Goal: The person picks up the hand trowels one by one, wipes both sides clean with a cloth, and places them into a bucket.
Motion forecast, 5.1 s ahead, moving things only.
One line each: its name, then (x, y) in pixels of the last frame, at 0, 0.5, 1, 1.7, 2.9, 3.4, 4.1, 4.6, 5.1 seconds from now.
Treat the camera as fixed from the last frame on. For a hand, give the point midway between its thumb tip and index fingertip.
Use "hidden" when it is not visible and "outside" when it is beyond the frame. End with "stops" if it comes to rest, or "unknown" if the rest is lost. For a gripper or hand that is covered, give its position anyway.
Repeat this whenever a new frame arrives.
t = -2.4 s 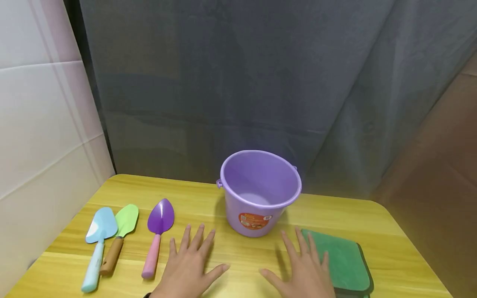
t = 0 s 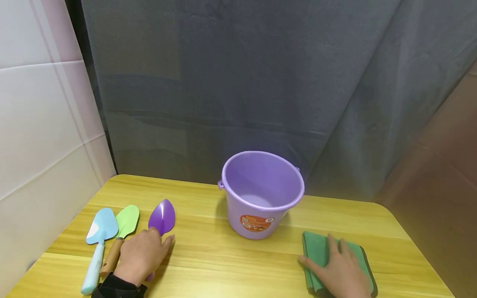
purple trowel with pink handle: (160, 227) (160, 228) (159, 231) (155, 226) (175, 221) (180, 221) (201, 226) (225, 223) (250, 219)
green cleaning cloth: (339, 263) (339, 263) (340, 263) (336, 257) (340, 256) (340, 252) (348, 241) (331, 219) (313, 207)
left hand: (169, 243) (165, 239) (164, 245) (165, 236) (185, 227) (189, 228) (217, 234) (240, 235) (263, 237)
right hand: (322, 245) (324, 249) (327, 252) (337, 250) (343, 240) (349, 237) (361, 229) (342, 210) (327, 199)

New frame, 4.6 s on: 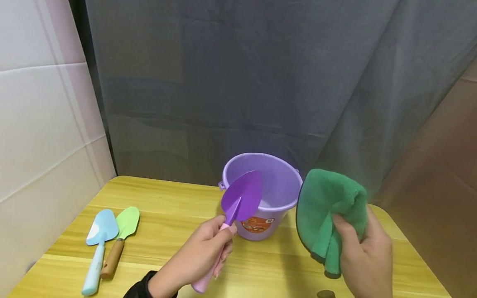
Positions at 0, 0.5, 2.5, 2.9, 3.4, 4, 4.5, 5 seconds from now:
purple trowel with pink handle: (233, 216) (255, 215) hidden (271, 175) (258, 226) (269, 226) (264, 227) (256, 237)
green cleaning cloth: (331, 217) (315, 205) (255, 219) (264, 214) (286, 205) (300, 199) (296, 201) (282, 207)
left hand: (241, 234) (264, 236) unknown
right hand: (342, 209) (327, 199) (257, 231) (267, 218) (288, 209) (301, 199) (294, 206) (271, 215)

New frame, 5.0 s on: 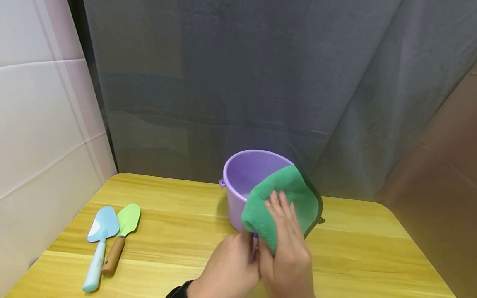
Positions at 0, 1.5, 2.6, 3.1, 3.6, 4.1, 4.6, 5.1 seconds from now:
purple trowel with pink handle: (256, 236) (274, 186) (274, 233) (275, 231) (276, 231) (273, 231) (268, 227) (268, 227)
green cleaning cloth: (282, 207) (265, 223) (311, 207) (339, 224) (343, 221) (334, 220) (321, 220) (314, 221)
left hand: (267, 242) (265, 244) (279, 260) (286, 255) (286, 251) (280, 252) (277, 245) (273, 248)
right hand: (271, 215) (258, 229) (312, 205) (337, 210) (344, 211) (333, 231) (321, 231) (318, 232)

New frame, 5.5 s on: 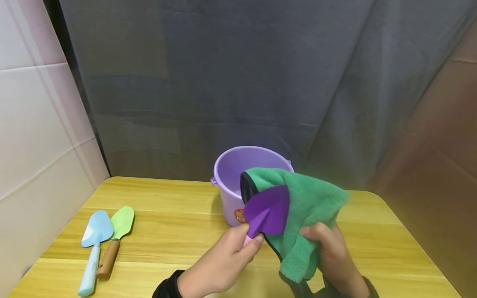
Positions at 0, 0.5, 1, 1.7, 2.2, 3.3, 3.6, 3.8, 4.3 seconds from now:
purple trowel with pink handle: (258, 223) (257, 226) (257, 226) (261, 230) (260, 228) (265, 233) (264, 233) (259, 229) (258, 229)
green cleaning cloth: (298, 217) (295, 218) (295, 218) (307, 215) (304, 210) (303, 210) (277, 215) (266, 223) (264, 227)
left hand: (264, 244) (264, 246) (264, 250) (264, 255) (262, 254) (267, 259) (266, 258) (262, 255) (259, 256)
right hand: (306, 226) (301, 228) (301, 229) (310, 224) (303, 213) (306, 203) (293, 212) (281, 219) (281, 218)

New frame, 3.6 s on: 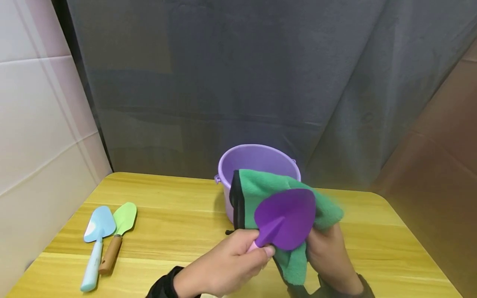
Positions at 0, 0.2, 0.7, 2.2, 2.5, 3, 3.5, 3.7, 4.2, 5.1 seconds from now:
purple trowel with pink handle: (270, 233) (265, 228) (264, 228) (263, 229) (262, 228) (257, 225) (256, 219) (256, 217) (249, 209) (236, 197)
green cleaning cloth: (283, 215) (272, 223) (270, 227) (307, 206) (294, 213) (263, 220) (262, 220) (267, 220) (284, 220) (310, 205)
left hand: (272, 258) (268, 255) (265, 256) (263, 253) (263, 253) (252, 253) (252, 247) (253, 245) (254, 234) (242, 216)
right hand: (300, 213) (287, 219) (287, 219) (315, 196) (298, 204) (275, 213) (271, 208) (277, 201) (290, 197) (327, 186)

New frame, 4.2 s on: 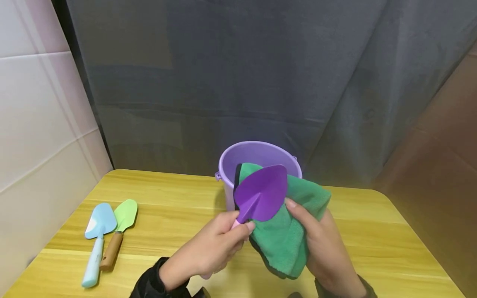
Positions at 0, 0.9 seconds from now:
purple trowel with pink handle: (249, 209) (237, 195)
green cleaning cloth: (285, 219) (311, 204)
left hand: (254, 233) (242, 215)
right hand: (291, 196) (328, 185)

